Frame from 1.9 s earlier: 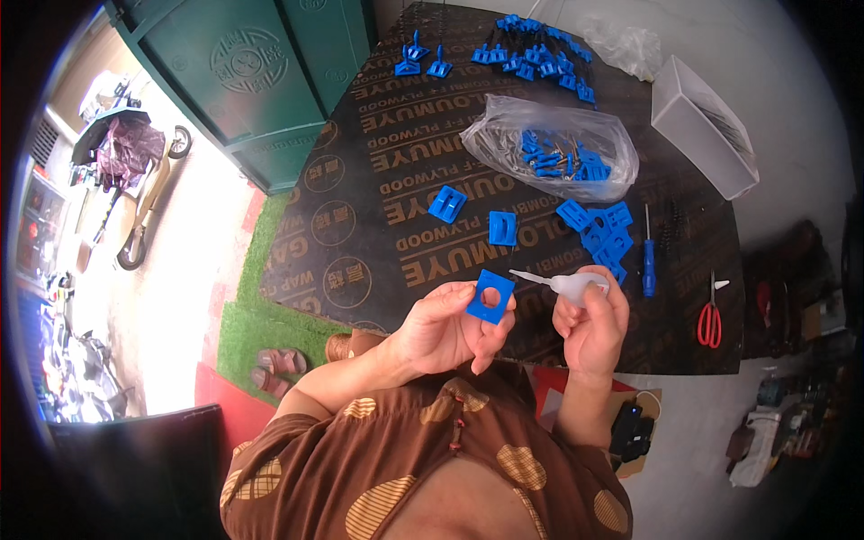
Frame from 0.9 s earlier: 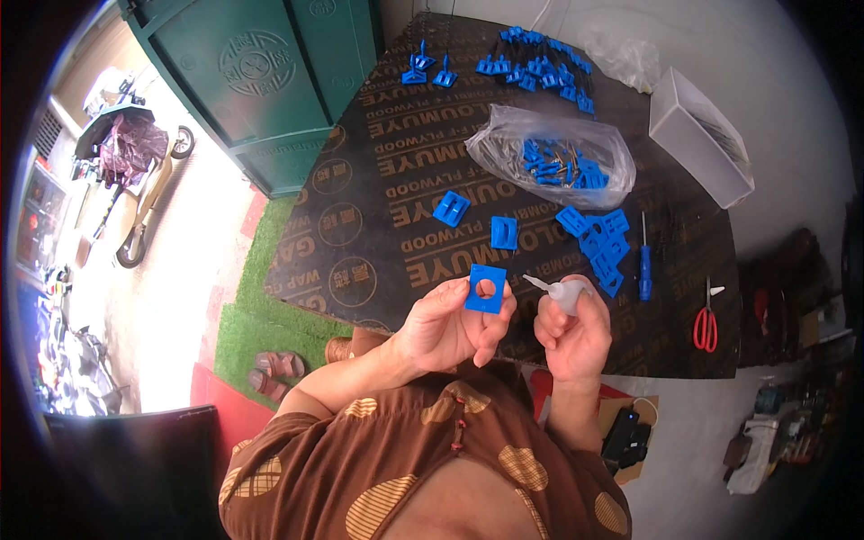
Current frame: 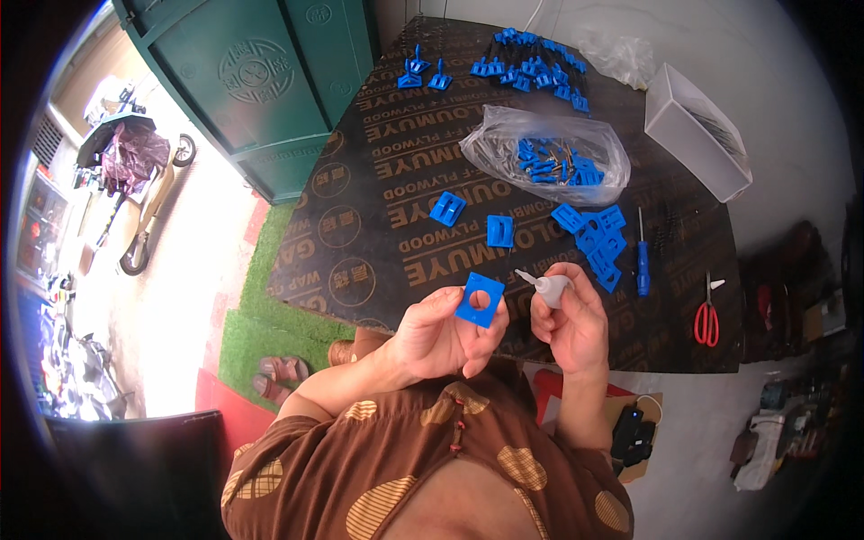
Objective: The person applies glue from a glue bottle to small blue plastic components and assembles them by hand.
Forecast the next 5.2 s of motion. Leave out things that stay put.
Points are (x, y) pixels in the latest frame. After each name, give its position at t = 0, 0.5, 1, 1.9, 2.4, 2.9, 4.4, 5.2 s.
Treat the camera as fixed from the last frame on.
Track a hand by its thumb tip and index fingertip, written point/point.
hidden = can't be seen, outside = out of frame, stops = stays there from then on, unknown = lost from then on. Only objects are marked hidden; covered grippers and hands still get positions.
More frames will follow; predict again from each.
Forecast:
white glue bottle: (549, 286) (551, 291) (553, 291) (553, 289) (554, 285) (557, 283) (547, 301) (527, 306)
blue plastic plate with round hole: (479, 300) (486, 319) (485, 313) (488, 318) (491, 318) (492, 316) (447, 265) (450, 267)
left hand: (449, 283)/(499, 302) (459, 300)/(503, 328) (457, 299)/(507, 318) (457, 297)/(507, 330) (461, 299)/(510, 330) (464, 298)/(510, 326) (420, 268)/(459, 262) (423, 276)/(460, 265)
right hand: (572, 284)/(554, 272) (573, 281)/(552, 273) (571, 284)/(551, 276) (572, 281)/(555, 271) (570, 278)/(556, 268) (574, 277)/(558, 268) (556, 304)/(553, 286) (533, 317)/(531, 295)

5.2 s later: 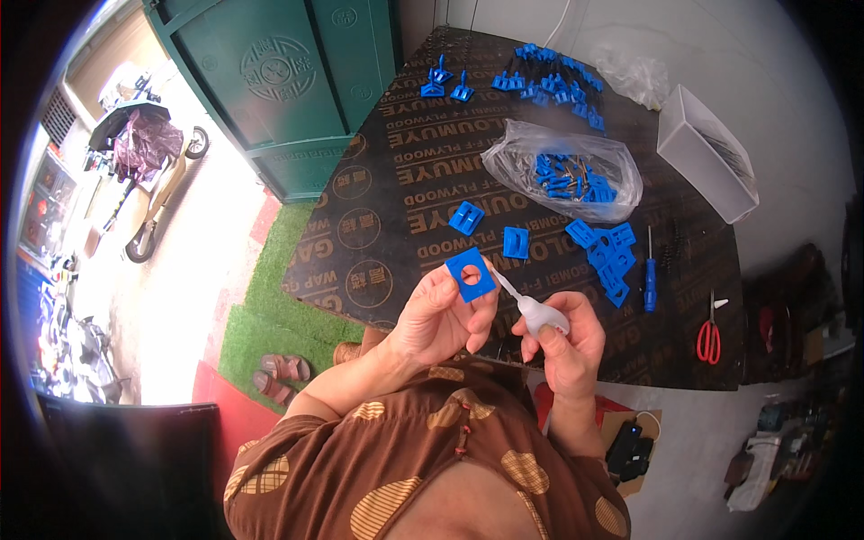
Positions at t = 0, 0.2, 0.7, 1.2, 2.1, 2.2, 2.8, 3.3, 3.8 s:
left hand: (444, 281)/(479, 272) (444, 282)/(479, 271) (440, 286)/(474, 261) (444, 291)/(475, 260) (453, 306)/(478, 267) stops
right hand: (545, 326)/(544, 305) (549, 324)/(545, 299) (533, 330)/(527, 308) (542, 326)/(535, 303) (548, 329)/(540, 306) (549, 328)/(541, 305) (548, 329)/(542, 303) (545, 328)/(538, 307) (530, 341)/(529, 317)

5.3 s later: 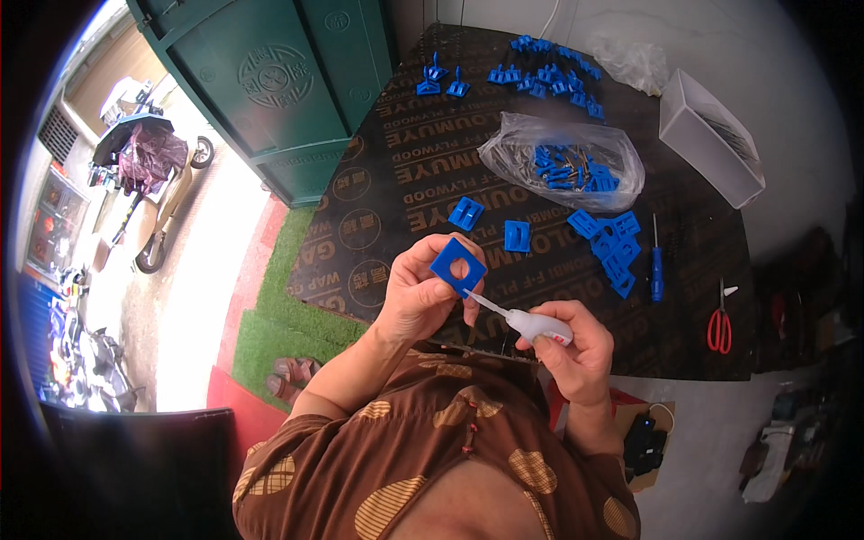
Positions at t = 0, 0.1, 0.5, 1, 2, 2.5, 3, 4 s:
left hand: (449, 286)/(462, 257) (449, 286)/(462, 257) (445, 286)/(461, 255) (444, 286)/(460, 253) (446, 283)/(460, 249) (443, 285)/(458, 247) (445, 285)/(459, 247) (420, 268)/(459, 260)

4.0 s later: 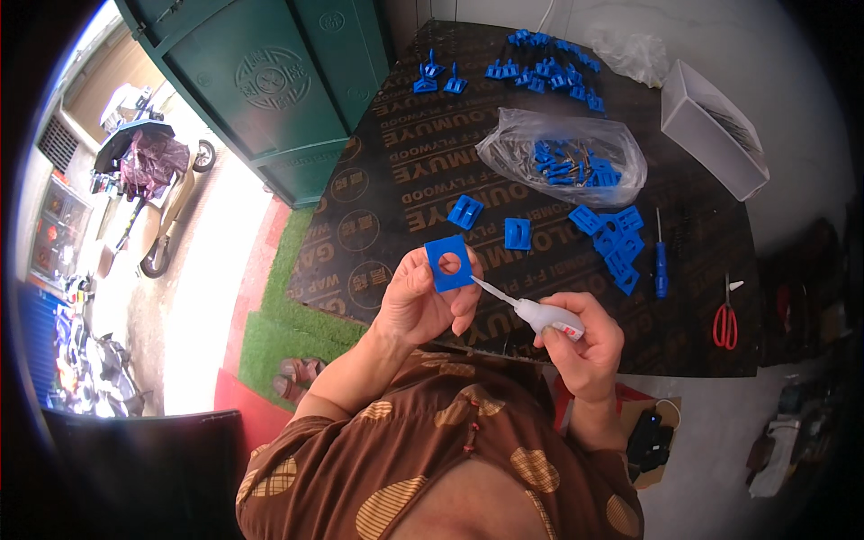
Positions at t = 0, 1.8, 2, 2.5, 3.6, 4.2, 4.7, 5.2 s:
white glue bottle: (544, 317) (559, 317) (559, 320) (550, 319) (603, 298) (655, 297) (698, 299) (694, 288)
blue plastic plate with round hole: (450, 263) (457, 274) (458, 274) (449, 275) (480, 280) (460, 266) stops
left hand: (417, 270)/(457, 261) (424, 275)/(475, 273) (424, 276)/(477, 274) (413, 282)/(470, 275) (445, 281)/(495, 283) (430, 265)/(482, 265) stops
right hand: (548, 330)/(546, 306) (557, 328)/(564, 301) (556, 331)/(564, 304) (550, 332)/(550, 306) (605, 320)/(583, 292) (648, 309)/(648, 292) (690, 298)/(697, 291) (685, 292)/(694, 295)

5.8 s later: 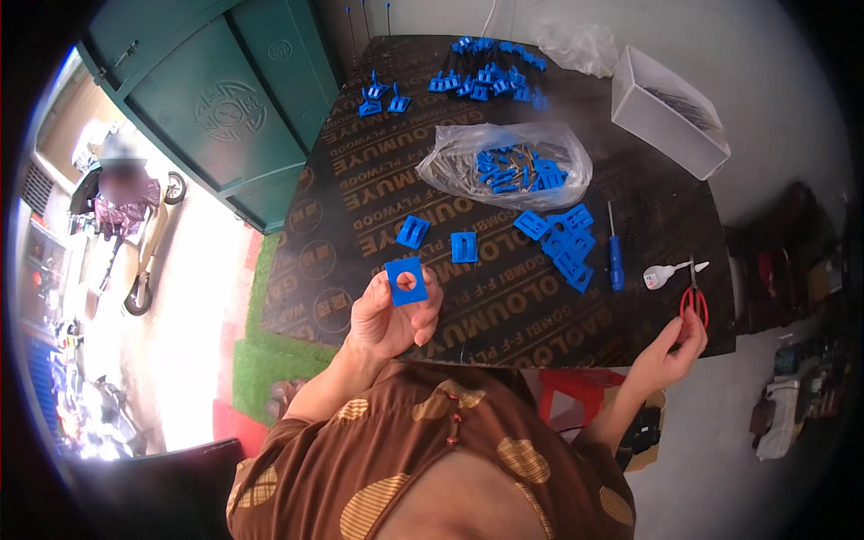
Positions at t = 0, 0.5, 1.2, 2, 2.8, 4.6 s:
blue plastic plate with round hole: (406, 281) (395, 285) (391, 277) (426, 268) (453, 263) hidden
left hand: (374, 286)/(424, 275) (373, 295)/(400, 284) (370, 288)/(399, 274) (419, 282)/(425, 258) (455, 288)/(442, 253) unknown
right hand: (667, 314)/(680, 303) (466, 254)/(487, 248) (455, 231)/(479, 225) (482, 249)/(461, 248) (479, 265)/(465, 246) (479, 270)/(463, 249)

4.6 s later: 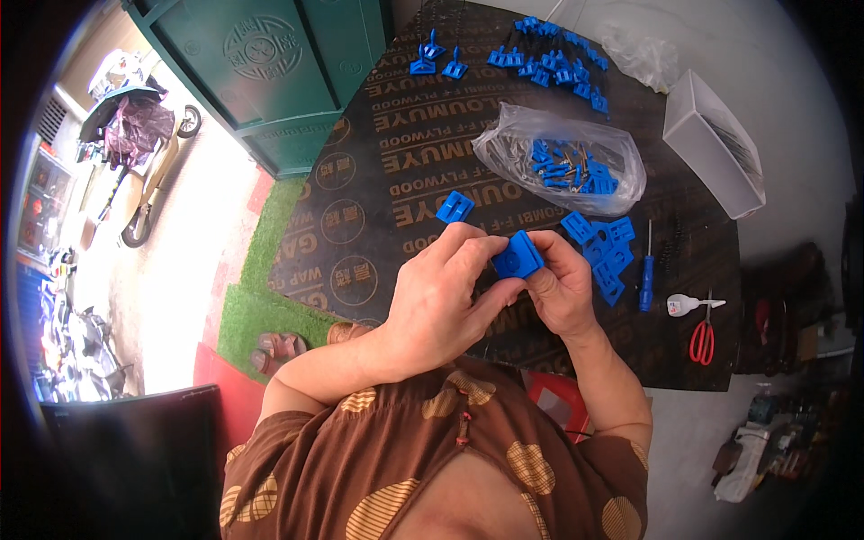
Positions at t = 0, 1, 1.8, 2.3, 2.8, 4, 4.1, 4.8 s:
right hand: (530, 268)/(514, 241) (531, 269)/(515, 240) (530, 271)/(517, 243) (531, 272)/(516, 245) (528, 274)/(515, 246) (531, 263)/(503, 247) (541, 256)/(502, 248) (544, 243)/(509, 256)

